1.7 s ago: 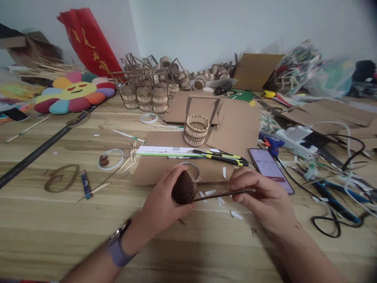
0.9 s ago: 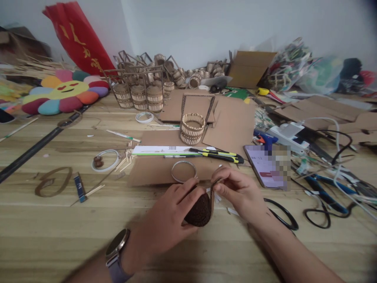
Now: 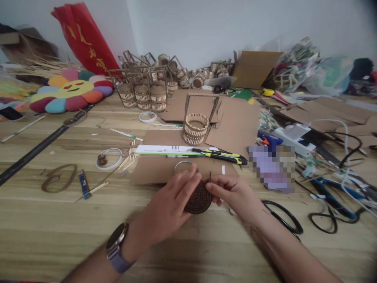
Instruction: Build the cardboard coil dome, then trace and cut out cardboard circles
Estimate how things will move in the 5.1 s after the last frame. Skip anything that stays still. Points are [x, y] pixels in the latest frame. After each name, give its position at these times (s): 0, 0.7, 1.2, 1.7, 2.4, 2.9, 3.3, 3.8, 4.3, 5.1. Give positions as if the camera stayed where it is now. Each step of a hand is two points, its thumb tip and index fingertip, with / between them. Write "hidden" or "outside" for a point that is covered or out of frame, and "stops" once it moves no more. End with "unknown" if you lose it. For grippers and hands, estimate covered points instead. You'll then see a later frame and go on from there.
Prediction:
brown cardboard coil: [198, 197] [192, 194] [190, 183] [189, 192] [185, 188] [189, 187] [188, 185] [185, 188] [179, 189] [188, 210]
left hand: [186, 207]/[200, 173] [184, 184]/[187, 172] [197, 204]/[181, 161] [185, 202]/[191, 169] [180, 197]/[189, 171] [191, 202]/[183, 163] [192, 200]/[177, 161] [187, 197]/[178, 164] [182, 207]/[181, 173] [190, 238]/[193, 190]
right hand: [202, 185]/[210, 196] [204, 187]/[210, 199] [200, 182]/[207, 195] [193, 195]/[204, 206] [194, 196]/[203, 209] [195, 192]/[204, 207] [196, 188]/[208, 207] [191, 198]/[191, 206] [203, 182]/[195, 174] [206, 178]/[201, 170]

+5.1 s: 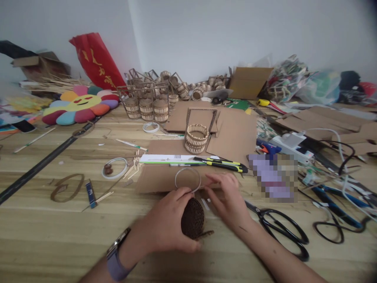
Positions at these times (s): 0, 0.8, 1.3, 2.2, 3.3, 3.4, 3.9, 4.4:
brown cardboard coil: [193, 219] [196, 219] [201, 222] [192, 199] [191, 199] [191, 200] [197, 205] [198, 216]
thin tape roll: [188, 179] [185, 180] [188, 180] [173, 171] stops
small white tape piece: hidden hidden [198, 190] [208, 198] [203, 200] [203, 200] [206, 202] [201, 204]
left hand: [195, 247]/[197, 198] [198, 242]/[197, 199] [205, 250]/[202, 199] [202, 220]/[189, 181] [210, 221]/[191, 182] [210, 222]/[192, 184] [212, 230]/[201, 195] [209, 252]/[209, 201]
right hand: [208, 186]/[204, 178] [205, 191]/[194, 182] [203, 188]/[213, 178] [216, 195]/[213, 185] [211, 196]/[212, 191] [211, 197]/[213, 191] [210, 198]/[212, 194] [217, 205]/[209, 207]

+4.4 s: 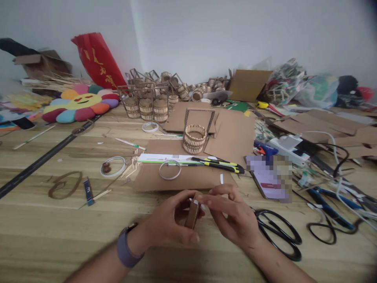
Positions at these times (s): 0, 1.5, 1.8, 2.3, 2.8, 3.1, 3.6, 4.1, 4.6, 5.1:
brown cardboard coil: [192, 214] [189, 204] [184, 196] stops
left hand: [201, 248]/[205, 200] [197, 223]/[193, 184] [181, 205]/[190, 181] [181, 204]/[192, 184] [183, 206]/[193, 185] [183, 206]/[193, 184] [183, 205]/[192, 183] [179, 196]/[191, 183] [181, 198]/[192, 184] [182, 201]/[193, 185]
right hand: [212, 204]/[202, 204] [204, 205]/[200, 200] [198, 197]/[199, 200] [198, 198]/[203, 205] [200, 201]/[202, 205] [199, 200]/[202, 206] [201, 199]/[201, 205] [200, 198]/[196, 202] [201, 198]/[201, 205] [202, 200]/[203, 206]

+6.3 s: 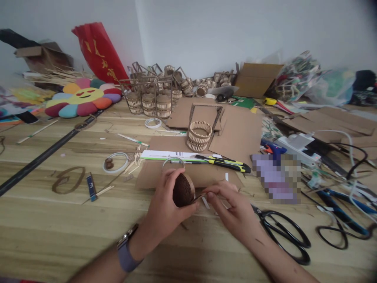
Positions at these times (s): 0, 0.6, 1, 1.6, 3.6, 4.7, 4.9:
brown cardboard coil: [183, 190] [190, 197] [191, 199] [193, 201] [191, 203] [182, 189] [184, 191]
blue hot glue gun: [274, 149] [274, 149] [274, 149] [274, 149] hidden [259, 179] [251, 179]
left hand: [192, 198]/[185, 172] [194, 209]/[194, 178] [191, 209]/[197, 181] [200, 215]/[201, 186] [198, 213]/[200, 185] [190, 201]/[188, 170] [192, 205]/[189, 171]
right hand: [209, 193]/[204, 198] [209, 198]/[210, 205] [207, 199]/[208, 206] [205, 206]/[213, 201] unknown

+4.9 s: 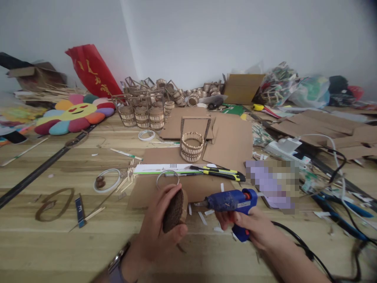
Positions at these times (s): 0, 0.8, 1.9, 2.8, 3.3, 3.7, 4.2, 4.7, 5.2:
brown cardboard coil: [176, 211] [181, 212] [188, 216] [187, 215] [188, 217] [190, 217] [181, 214] [173, 214] [174, 214]
blue hot glue gun: [234, 203] [233, 198] [224, 219] [224, 219] [224, 220] [227, 222] [232, 207] [231, 212] [229, 216]
left hand: [184, 227]/[181, 187] [197, 228]/[185, 187] [198, 226]/[189, 193] [200, 226]/[188, 193] [201, 230]/[190, 196] [203, 230]/[191, 194] [195, 232]/[186, 189] [196, 252]/[177, 188] [193, 240]/[182, 190]
right hand: [235, 215]/[225, 227] [219, 211]/[219, 211] [202, 220]/[203, 217] [205, 222]/[205, 219] [204, 226]/[205, 222] [205, 224]/[208, 221] [228, 225]/[218, 223] [236, 229]/[224, 229] [228, 231]/[228, 234]

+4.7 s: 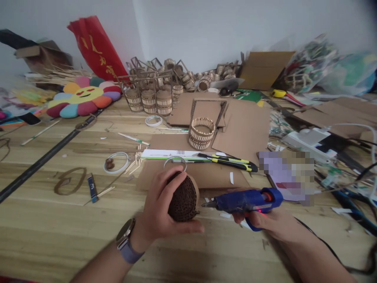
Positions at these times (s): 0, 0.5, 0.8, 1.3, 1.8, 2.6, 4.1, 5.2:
brown cardboard coil: [183, 198] [185, 199] [185, 199] [187, 190] [181, 183] [181, 183] [183, 182] [186, 188]
blue hot glue gun: [246, 201] [244, 205] [244, 207] [247, 195] [232, 192] [230, 194] [240, 185] [236, 198]
left hand: [205, 235]/[188, 172] [203, 225]/[193, 175] [200, 220]/[194, 176] [199, 205]/[193, 171] [191, 190]/[196, 189] [190, 195]/[193, 203] [196, 195]/[188, 164] [198, 206]/[193, 170]
right hand: [251, 218]/[234, 217] [242, 219]/[238, 221] [238, 222]/[235, 224] [250, 204]/[241, 217] [227, 189]/[228, 210] [227, 192]/[227, 215] [239, 189]/[233, 203] [235, 208]/[236, 223]

